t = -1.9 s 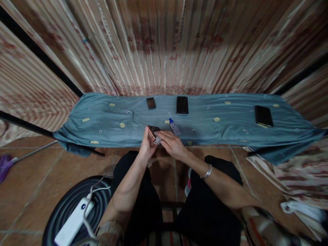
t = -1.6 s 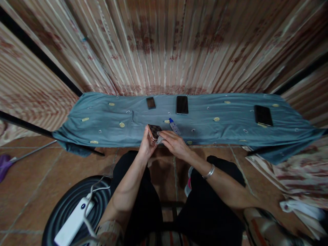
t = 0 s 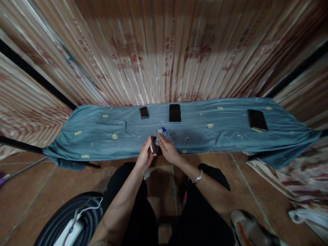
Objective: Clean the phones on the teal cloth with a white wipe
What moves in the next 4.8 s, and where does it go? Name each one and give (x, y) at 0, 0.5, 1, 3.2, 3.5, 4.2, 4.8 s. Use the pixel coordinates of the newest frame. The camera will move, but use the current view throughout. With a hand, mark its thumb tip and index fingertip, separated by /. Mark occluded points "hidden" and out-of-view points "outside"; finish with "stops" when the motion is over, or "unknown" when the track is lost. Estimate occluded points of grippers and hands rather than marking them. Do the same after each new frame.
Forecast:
checkered folding phone: (155, 146) (151, 137) (157, 131) (174, 114) (174, 112) (173, 109) (173, 109)
white wipe: (158, 141) (157, 144) (162, 138) hidden (180, 124) (180, 122) (160, 133)
left hand: (152, 137)/(154, 139) (148, 129)/(148, 134) (155, 125)/(156, 130) (173, 121)/(174, 112) unknown
right hand: (159, 142)/(154, 134) (157, 148)/(153, 138) (162, 139)/(159, 131) (181, 118)/(180, 122) (179, 117)/(179, 115) (178, 116)/(179, 117) (163, 124)/(160, 125)

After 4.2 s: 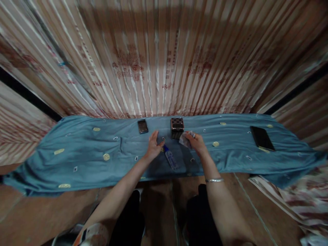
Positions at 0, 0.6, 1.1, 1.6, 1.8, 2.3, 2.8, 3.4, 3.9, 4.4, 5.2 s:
white wipe: (184, 139) (163, 154) (143, 151) (159, 160) (159, 160) (157, 161) (153, 157) (152, 159) (151, 160) (154, 159) (157, 156)
clear spray bottle with blue cap: (171, 158) (171, 158) (170, 154) (171, 160) (170, 158) (167, 164) (169, 166) (162, 164) (163, 163) (167, 165) hidden
left hand: (164, 142)/(160, 132) (163, 156)/(163, 154) (146, 151)/(143, 151) (158, 156)/(157, 156) (162, 161)/(162, 159) (158, 162)/(159, 157) (153, 162)/(154, 153) (152, 160)/(153, 152) (152, 161)/(153, 154) (152, 161)/(153, 154) (152, 154)/(154, 149)
right hand: (183, 133)/(183, 134) (167, 144)/(163, 144) (167, 155)/(167, 149) (168, 151)/(164, 150) (168, 150)/(165, 151) (168, 153)/(165, 153) (165, 158)/(163, 154) (158, 166)/(156, 151) (159, 165)/(155, 154) (161, 164)/(158, 152) (163, 148)/(159, 149)

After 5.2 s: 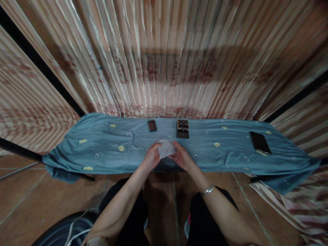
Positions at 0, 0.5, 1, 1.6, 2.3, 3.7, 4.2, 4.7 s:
white wipe: (166, 148) (174, 145) (177, 144) (180, 143) (174, 162) (151, 180) (153, 171) (157, 171)
small black phone: (152, 126) (152, 126) (152, 128) (153, 131) (165, 189) (155, 175) (148, 183) (151, 187)
left hand: (163, 146)/(164, 143) (164, 134)/(162, 133) unknown
right hand: (171, 142)/(167, 144) (178, 144)/(178, 141) (183, 143)/(182, 141) (185, 143)/(184, 140) (181, 167)/(180, 166) (149, 202)/(147, 184) (152, 185)/(149, 172) (160, 176)/(158, 165)

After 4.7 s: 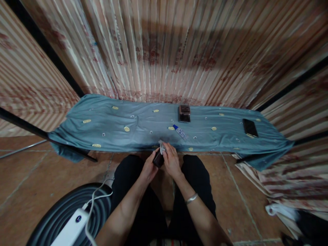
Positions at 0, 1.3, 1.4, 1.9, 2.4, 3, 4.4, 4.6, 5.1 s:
white wipe: (162, 148) (168, 152) (167, 152) (168, 157) (165, 158) (165, 151) (168, 138) (170, 139) (166, 134)
small black phone: (158, 159) (163, 152) (162, 152) (162, 153) (161, 152) (162, 146) (163, 140) (164, 140) (160, 141)
left hand: (156, 150)/(161, 148) (162, 151)/(162, 146) (162, 150)/(162, 149) (162, 150)/(161, 151) (164, 152)/(165, 153) (166, 150)/(163, 144) (167, 144)/(163, 138) (167, 145)/(161, 137) (165, 145)/(159, 135)
right hand: (164, 152)/(162, 143) (169, 156)/(167, 148) (169, 158)/(165, 150) (172, 160)/(166, 154) (167, 160)/(163, 156) (168, 153)/(164, 146) (168, 138)/(168, 132) (170, 137)/(169, 132) (167, 140)/(161, 135)

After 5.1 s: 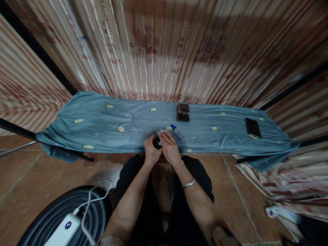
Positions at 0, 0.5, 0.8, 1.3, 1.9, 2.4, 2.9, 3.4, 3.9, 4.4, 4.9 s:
right hand: (163, 141)/(157, 135) (163, 145)/(157, 136) (163, 143)/(157, 135) (164, 139)/(160, 133) (161, 144)/(154, 140) (163, 143)/(155, 138) (168, 139)/(162, 134) (167, 138)/(165, 133) (163, 141)/(163, 133) (168, 136)/(164, 133) (167, 135)/(164, 132)

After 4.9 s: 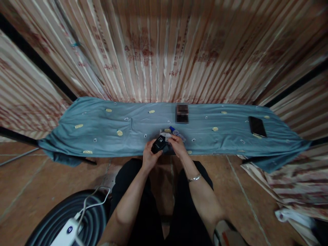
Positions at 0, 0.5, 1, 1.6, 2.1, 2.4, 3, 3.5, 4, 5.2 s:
white wipe: (167, 137) (162, 138) (155, 140) (150, 152) (163, 140) (162, 139) (161, 138) (160, 141) (158, 143) (159, 145)
small black phone: (158, 144) (154, 142) (151, 140) (149, 140) (155, 144) (157, 145) (153, 142) (151, 136) (150, 135) (154, 134)
left hand: (160, 151)/(157, 140) (159, 147)/(154, 140) (153, 145)/(152, 140) (148, 139)/(149, 141) (153, 140)/(156, 142) (155, 141)/(159, 145) (148, 137)/(155, 138) (146, 132)/(153, 130) (150, 131)/(145, 130) (160, 136)/(146, 125)
right hand: (165, 138)/(162, 135) (165, 144)/(160, 134) (159, 148)/(153, 140) (155, 159)/(147, 152) (165, 142)/(161, 136) (163, 139)/(158, 135) (159, 138)/(156, 138) (159, 141)/(157, 141) (157, 143)/(155, 142) (157, 146)/(156, 145)

